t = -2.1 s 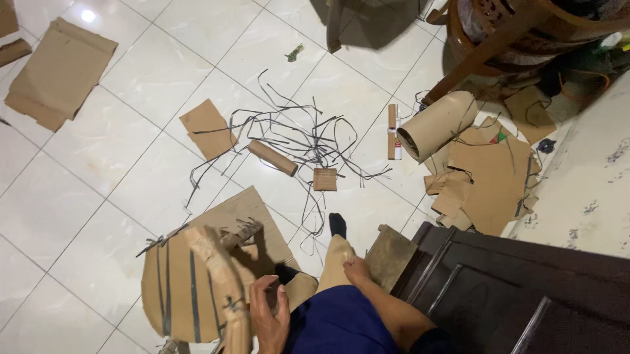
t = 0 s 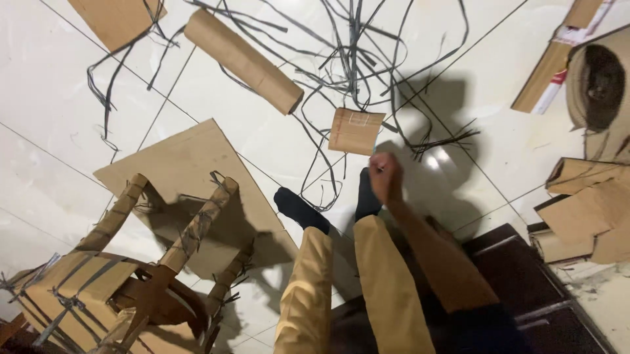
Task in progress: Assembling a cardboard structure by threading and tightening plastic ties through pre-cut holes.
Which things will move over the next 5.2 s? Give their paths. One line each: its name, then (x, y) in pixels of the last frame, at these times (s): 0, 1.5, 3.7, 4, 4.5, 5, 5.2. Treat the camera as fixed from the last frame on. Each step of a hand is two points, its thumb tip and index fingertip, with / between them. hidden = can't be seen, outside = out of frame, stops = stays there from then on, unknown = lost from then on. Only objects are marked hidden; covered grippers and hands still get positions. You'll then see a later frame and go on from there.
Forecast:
black plastic tie: hidden hidden (389, 103) (383, 62) (390, 55) outside outside
right hand: (371, 163)/(374, 163) (346, 173)/(352, 172) (391, 124)/(389, 112) (375, 80)/(374, 70) (391, 69)/(397, 71) outside outside

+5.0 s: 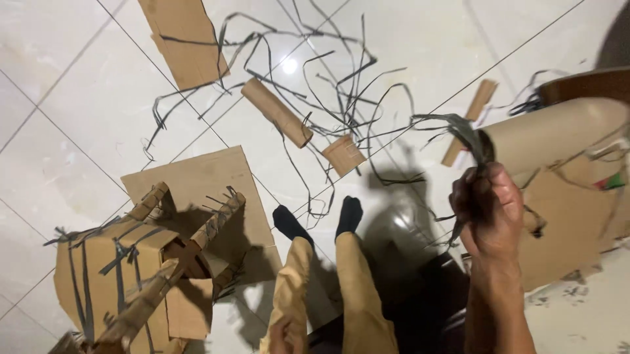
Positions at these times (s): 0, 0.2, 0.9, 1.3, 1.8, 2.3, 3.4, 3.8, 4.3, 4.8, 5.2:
black plastic tie: (469, 143) (414, 191) (337, 264) hidden hidden hidden outside outside outside outside outside
left hand: (304, 325)/(301, 317) (328, 310)/(337, 295) outside (238, 283)/(249, 284) (230, 268)/(234, 265) outside outside outside outside outside outside
right hand: (485, 181)/(482, 186) (462, 239)/(438, 247) (332, 265)/(336, 267) (290, 258)/(294, 249) (290, 292)/(289, 278) outside outside outside outside outside outside

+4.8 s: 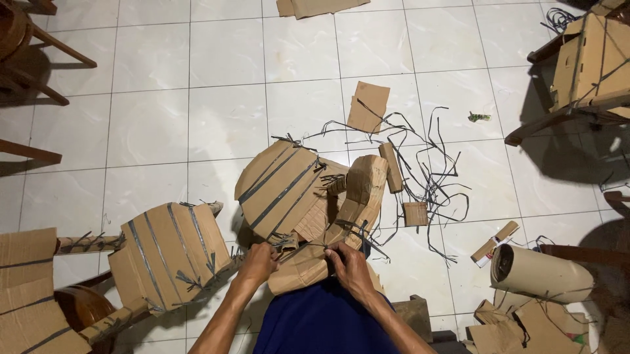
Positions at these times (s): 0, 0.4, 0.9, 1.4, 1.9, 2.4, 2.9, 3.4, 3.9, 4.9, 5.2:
black plastic tie: (303, 250) (324, 254) (325, 254) (326, 253) (325, 243) (323, 244) (326, 244) (325, 243) (326, 249) (333, 237) (324, 241)
left hand: (277, 265)/(276, 266) (320, 264)/(325, 264) (325, 260)/(325, 257) (326, 256)/(325, 252) (322, 232)/(328, 230) (318, 247)/(320, 242) (325, 239)/(318, 254) (325, 241)/(325, 249) (321, 226)/(321, 231) (330, 242)/(332, 242) (324, 236)/(326, 236)
right hand: (328, 253)/(327, 255) (327, 251)/(327, 250) (323, 261)/(321, 259) (326, 261)/(319, 257) (328, 250)/(329, 259) (326, 248)/(326, 251) (325, 247)/(329, 249) (325, 245)/(327, 248) (332, 258)/(337, 267) (337, 233)/(338, 241) (326, 245)/(327, 244)

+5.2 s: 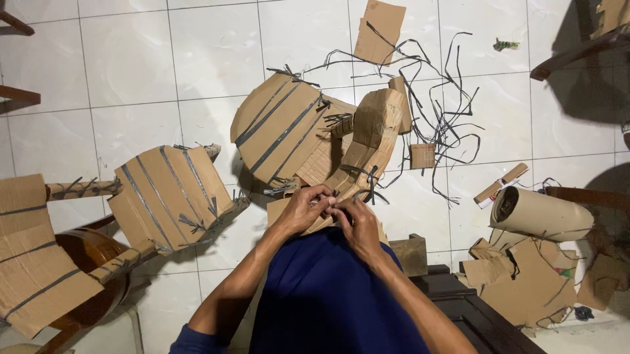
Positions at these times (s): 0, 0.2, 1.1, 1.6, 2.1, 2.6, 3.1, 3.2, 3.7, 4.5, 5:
black plastic tie: (332, 205) (334, 202) (327, 206) (329, 207) (332, 207) (334, 209) (336, 208) (336, 208) (337, 209) (343, 237) (343, 237)
left hand: (332, 199)/(333, 199) (326, 195)/(331, 196) (325, 206)/(320, 208) (324, 202)/(331, 199) (331, 208)/(331, 203) (327, 201)/(333, 200) (332, 203)/(333, 201) (331, 205)/(332, 201) (333, 201)/(332, 198) (324, 194)/(328, 186) (355, 156)/(351, 155)
right hand: (334, 209)/(335, 207) (338, 207)/(337, 211) (329, 206)/(328, 206) (334, 206)/(337, 212) (340, 214)/(339, 206) (337, 206)/(340, 208) (340, 206)/(340, 208) (340, 208)/(340, 208) (339, 214)/(342, 214) (394, 204)/(395, 196) (415, 190)/(405, 203)

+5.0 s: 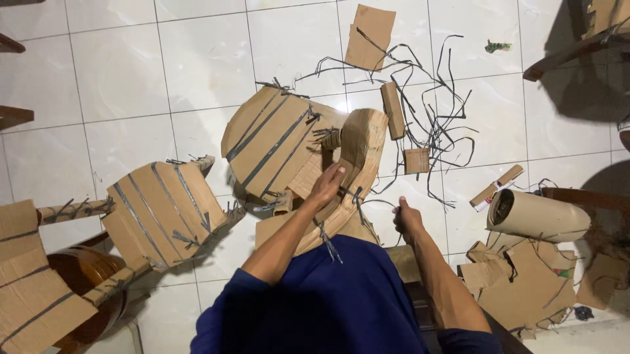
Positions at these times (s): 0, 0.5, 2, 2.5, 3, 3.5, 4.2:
black plastic tie: (386, 204) (373, 182) (362, 182) (365, 184) (370, 178) (366, 184) (375, 171)
left hand: (342, 169)/(340, 167) (334, 172)/(332, 183) (356, 189)/(362, 185) (361, 182)/(369, 180) (362, 185)/(354, 187) (356, 187)/(358, 185) (376, 178)/(375, 169)
right hand: (405, 199)/(396, 211) (369, 189)/(368, 193) (366, 171)/(364, 170) (365, 187)/(362, 188) (371, 180)/(370, 191) (373, 190)/(371, 192) (379, 177)/(378, 187)

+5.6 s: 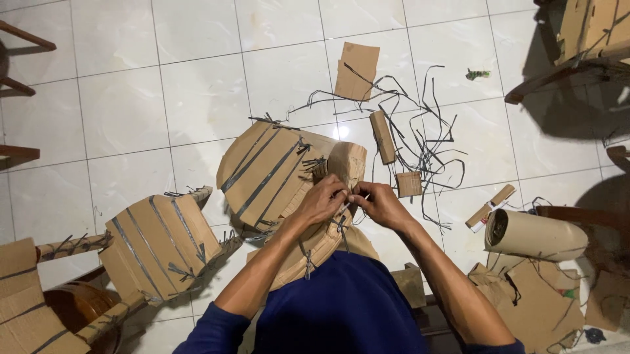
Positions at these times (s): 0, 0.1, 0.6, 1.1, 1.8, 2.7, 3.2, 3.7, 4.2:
black plastic tie: (348, 201) (348, 200) (351, 194) (354, 195) (351, 191) (347, 196) (342, 196) stops
left hand: (343, 195)/(343, 196) (344, 193)/(341, 197) (349, 193)/(351, 199) (330, 179)/(337, 185) (350, 194)/(352, 191) (333, 185)/(332, 181) (336, 195)/(333, 190) (334, 190)/(337, 184) (334, 200)/(338, 195)
right hand: (351, 200)/(352, 202) (353, 205)/(352, 203) (354, 196)/(352, 198) (368, 198)/(363, 203) (355, 186)/(353, 189) (354, 198)/(351, 199) (345, 197)/(341, 194) (344, 197)/(340, 197) (344, 201)/(344, 199)

